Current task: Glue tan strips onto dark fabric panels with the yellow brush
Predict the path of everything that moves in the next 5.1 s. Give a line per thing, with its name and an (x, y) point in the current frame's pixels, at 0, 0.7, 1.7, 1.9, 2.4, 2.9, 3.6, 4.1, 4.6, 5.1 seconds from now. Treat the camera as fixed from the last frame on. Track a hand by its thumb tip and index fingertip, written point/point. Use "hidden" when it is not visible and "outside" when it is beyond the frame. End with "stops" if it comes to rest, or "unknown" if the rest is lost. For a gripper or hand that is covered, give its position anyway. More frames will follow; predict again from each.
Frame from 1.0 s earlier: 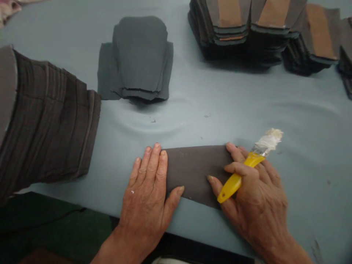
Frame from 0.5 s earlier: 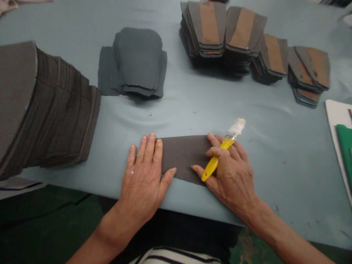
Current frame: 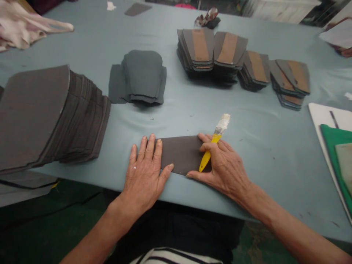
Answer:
yellow glue brush: (215, 142) (214, 144) (245, 125) (200, 136) (166, 143) (171, 135) (173, 139) (174, 147) (175, 146) (174, 139)
left hand: (170, 164)/(160, 141) (188, 162)/(190, 142) (189, 164)/(193, 146) (195, 163)/(193, 146) (193, 165)/(198, 157) (193, 163)/(197, 142) (193, 160)/(200, 148) (195, 162)/(202, 148) (195, 162)/(202, 149) (197, 163)/(197, 146)
right hand: (185, 172)/(199, 153) (186, 172)/(200, 154) (274, 134)/(248, 138) (212, 119)/(193, 132) (155, 132)/(162, 147) (160, 128)/(164, 138) (162, 133)/(164, 144) (161, 141)/(161, 151) (161, 142)/(164, 150) (162, 132)/(163, 141)

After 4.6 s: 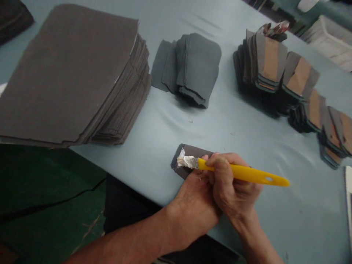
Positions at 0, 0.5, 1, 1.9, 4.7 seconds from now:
yellow glue brush: (231, 171) (232, 162) outside (315, 216) hidden
left hand: (221, 183)/(232, 173) (231, 190)/(234, 170) (232, 196)/(232, 167) (229, 190)/(233, 165) (227, 187)/(242, 181)
right hand: (214, 158)/(207, 165) (222, 149)/(211, 156) outside/(325, 191) (316, 202)/(285, 202) unknown

